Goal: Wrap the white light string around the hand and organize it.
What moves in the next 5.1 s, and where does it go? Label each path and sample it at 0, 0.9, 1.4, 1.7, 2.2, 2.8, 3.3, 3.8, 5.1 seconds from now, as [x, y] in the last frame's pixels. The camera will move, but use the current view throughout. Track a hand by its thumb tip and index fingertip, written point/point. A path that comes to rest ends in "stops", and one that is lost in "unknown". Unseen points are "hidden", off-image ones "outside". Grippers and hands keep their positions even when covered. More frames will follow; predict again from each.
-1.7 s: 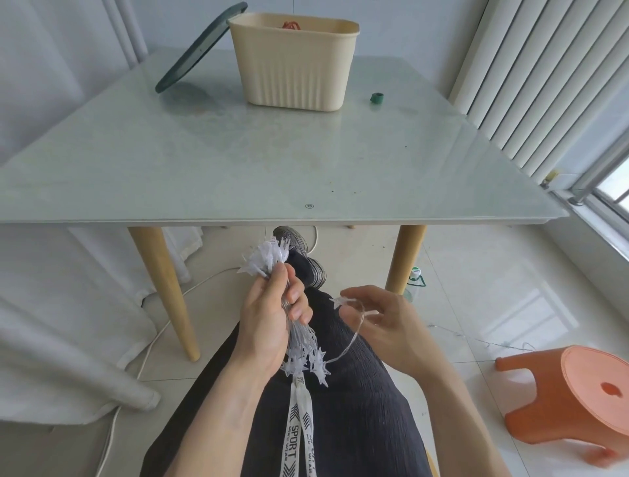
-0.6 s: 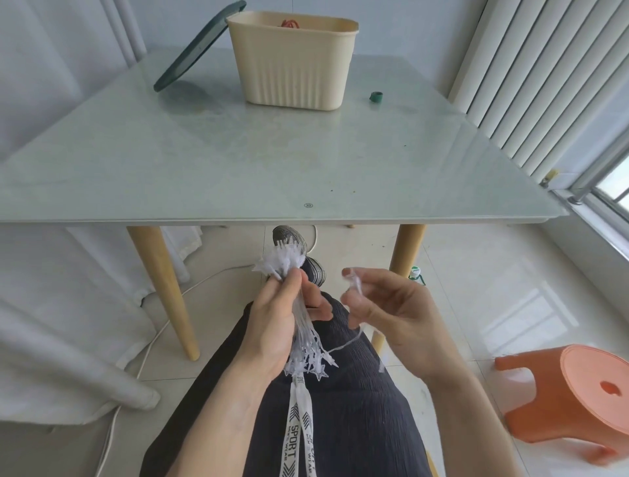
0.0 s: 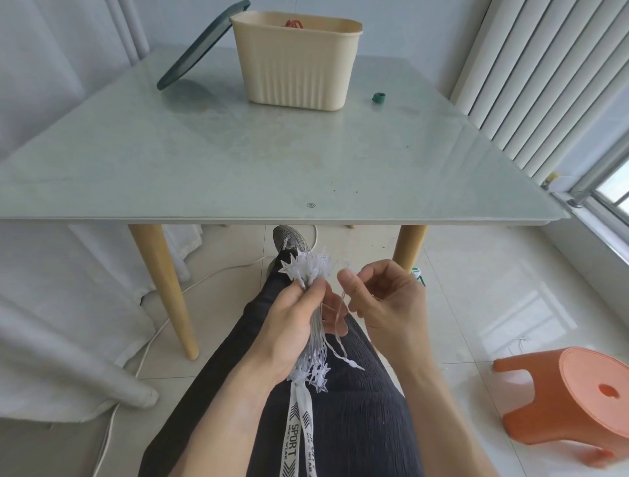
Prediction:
white star light string: [313, 323] [313, 325] [301, 321] [298, 308] [285, 311] [292, 310] [311, 323] [295, 321] [300, 320]
left hand: [322, 279]/[339, 298] [320, 279]/[325, 301] [301, 270]/[315, 292] [284, 261]/[298, 276] [256, 252]/[268, 266] [281, 258]/[294, 273] [319, 278]/[331, 299] [292, 268]/[299, 287] [298, 271]/[305, 286]
right hand: [339, 275]/[356, 286] [329, 287]/[331, 285] [315, 313]/[320, 270] [345, 317]/[344, 319] [377, 325]/[384, 336] [363, 307]/[369, 325] [329, 314]/[338, 335] [365, 330]/[371, 332] [361, 339]/[360, 345]

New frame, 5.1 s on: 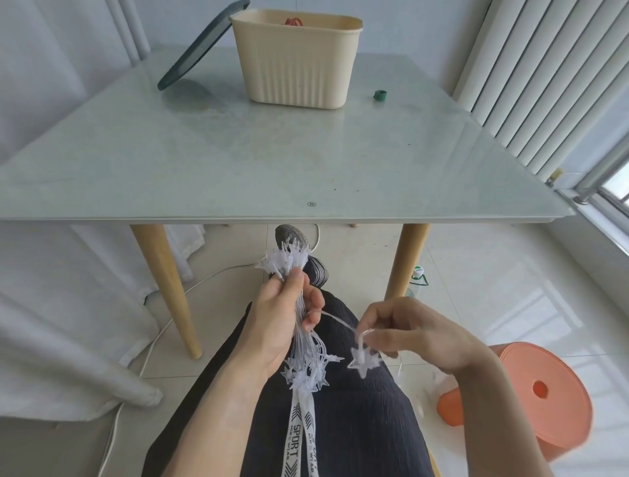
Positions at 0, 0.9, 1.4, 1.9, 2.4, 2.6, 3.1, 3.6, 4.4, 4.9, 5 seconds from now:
white star light string: [301, 320] [318, 319] [309, 316] [274, 291] [265, 296] [269, 295] [287, 303] [295, 305] [315, 320] [317, 315] [310, 313]
left hand: [298, 270]/[306, 285] [323, 270]/[340, 288] [312, 260]/[320, 290] [252, 245]/[271, 259] [240, 240]/[256, 256] [251, 243]/[268, 257] [280, 255]/[291, 272] [291, 260]/[303, 278] [321, 272]/[328, 295] [323, 267]/[327, 302] [310, 260]/[321, 284]
right hand: [362, 339]/[361, 344] [332, 279]/[333, 281] [319, 294]/[308, 263] [340, 301]/[336, 297] [382, 309]/[390, 317] [400, 305]/[398, 317] [394, 307]/[394, 270] [392, 274]/[369, 296] [331, 275]/[337, 283] [328, 274]/[333, 304] [321, 302]/[335, 303]

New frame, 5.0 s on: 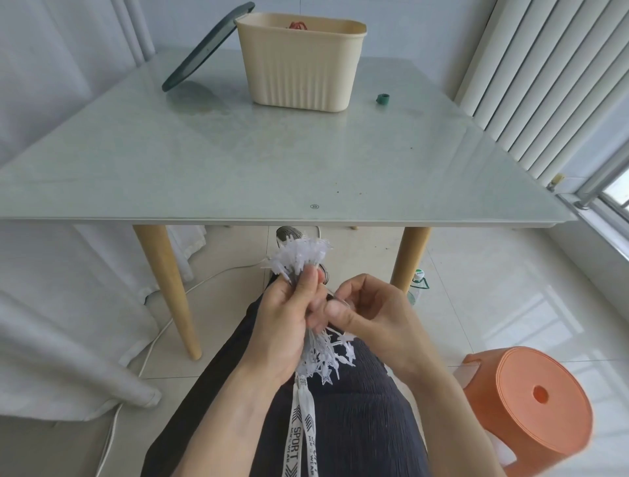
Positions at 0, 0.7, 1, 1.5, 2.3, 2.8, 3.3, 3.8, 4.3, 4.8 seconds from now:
white star light string: [313, 315] [285, 303] [295, 303] [312, 315] [305, 317] [314, 317] [320, 322] [325, 321] [313, 320] [306, 317]
left hand: [313, 262]/[323, 286] [270, 248]/[282, 263] [282, 250]/[296, 270] [305, 265]/[327, 282] [294, 264]/[313, 281] [308, 266]/[333, 284] [323, 273]/[344, 295] [331, 273]/[336, 297] [318, 267]/[329, 305] [300, 266]/[310, 292]
right hand: [324, 304]/[338, 306] [370, 347]/[379, 338] [371, 321]/[372, 327] [344, 318]/[338, 320] [352, 334]/[357, 338] [375, 307]/[368, 311] [339, 304]/[344, 306] [341, 276]/[346, 292] [332, 299]/[315, 266] [319, 325]/[320, 252]

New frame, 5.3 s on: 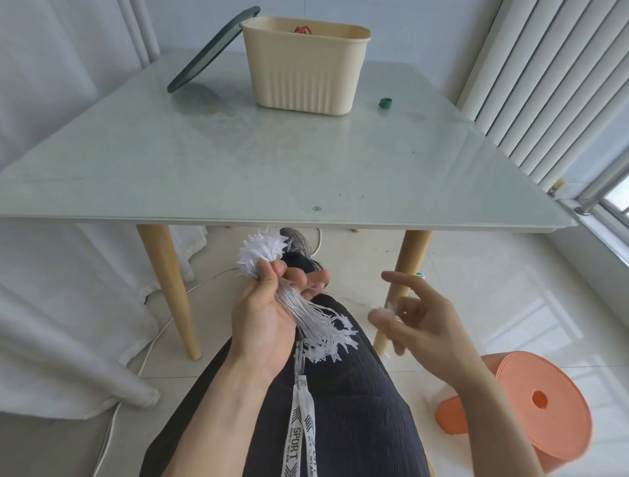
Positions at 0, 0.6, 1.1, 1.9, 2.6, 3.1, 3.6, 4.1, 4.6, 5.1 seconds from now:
white star light string: [297, 305] [288, 304] [313, 308] [312, 322] [319, 324] [292, 304] [321, 290] [362, 253] [345, 172] [334, 99]
left hand: [273, 258]/[286, 273] [264, 254]/[280, 269] [302, 264]/[320, 282] [306, 268]/[318, 289] [326, 273]/[342, 299] [275, 259]/[292, 274] [305, 241]/[323, 258] [357, 180]/[365, 203] [332, 85]/[341, 103] [339, 36]/[353, 63]
right hand: [369, 313]/[376, 280] [397, 311]/[410, 331] [331, 303]/[352, 336] [334, 337]/[345, 325] [332, 283]/[341, 294] [349, 305]/[348, 300] [399, 289]/[389, 283] [340, 241]/[335, 291] [339, 125]/[337, 167] [330, 41]/[343, 63]

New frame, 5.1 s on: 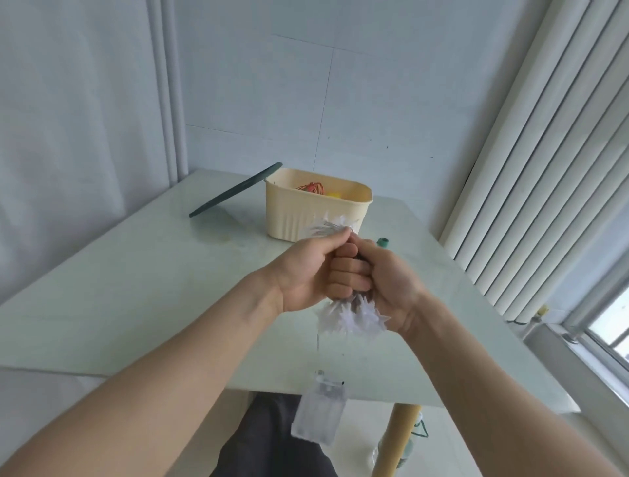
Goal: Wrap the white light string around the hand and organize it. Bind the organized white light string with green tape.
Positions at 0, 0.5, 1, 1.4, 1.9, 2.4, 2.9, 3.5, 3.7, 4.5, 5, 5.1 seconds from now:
white star light string: [344, 278] [311, 203] [320, 232] [311, 249] [306, 262] [311, 261] [313, 262] [311, 262] [311, 261] [312, 258] [325, 259] [325, 259]
green tape roll: [382, 242] [381, 242] [380, 242] [364, 244] [333, 248] [340, 257] [348, 266] [353, 273] [355, 266] [338, 257] [353, 262] [354, 263]
left hand: [351, 228]/[362, 252] [320, 182]/[324, 202] [330, 215]/[329, 229] [324, 229]/[322, 243] [325, 234]/[317, 248] [345, 241]/[326, 259] [340, 244]/[330, 261] [336, 242]/[328, 256] [334, 240]/[327, 254] [325, 234]/[334, 242] [340, 243]/[350, 251] [339, 244]/[343, 257]
right hand: [343, 231]/[354, 256] [342, 220]/[333, 217] [380, 250]/[377, 238] [358, 248]/[362, 246] [334, 256]/[332, 251] [345, 246]/[336, 249] [348, 265]/[334, 264] [359, 272]/[341, 277] [348, 247]/[352, 271] [339, 260]/[342, 269] [345, 254]/[337, 254] [344, 254]/[341, 254]

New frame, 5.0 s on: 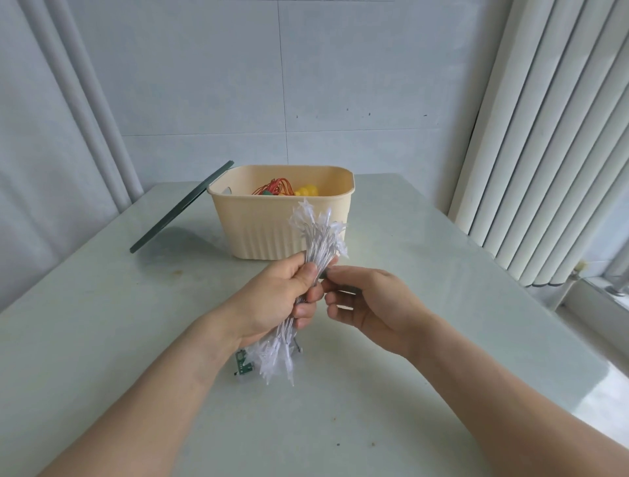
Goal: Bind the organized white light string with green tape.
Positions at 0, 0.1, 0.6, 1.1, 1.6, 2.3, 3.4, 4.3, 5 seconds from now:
white star light string: [300, 290] [300, 290] [304, 298] [309, 305] [307, 307] [301, 304] [296, 303] [292, 302] [283, 323]
green tape roll: [339, 287] [340, 289] [326, 288] [334, 287] [341, 295] [328, 284] [329, 274] [310, 271] [310, 295]
left hand: [315, 265]/[334, 270] [315, 266]/[325, 280] [327, 277]/[318, 283] [338, 285]/[338, 277] [336, 300]/[334, 297] [320, 277]/[322, 294] [314, 278]/[313, 297] [304, 263]/[290, 285] [305, 293]/[302, 318]
right hand: [326, 278]/[315, 280] [324, 278]/[318, 282] [310, 271]/[311, 295] [319, 270]/[323, 292] [321, 287]/[311, 295] [321, 281]/[312, 293] [322, 272]/[320, 291] [325, 285]/[322, 305] [321, 296]/[319, 322]

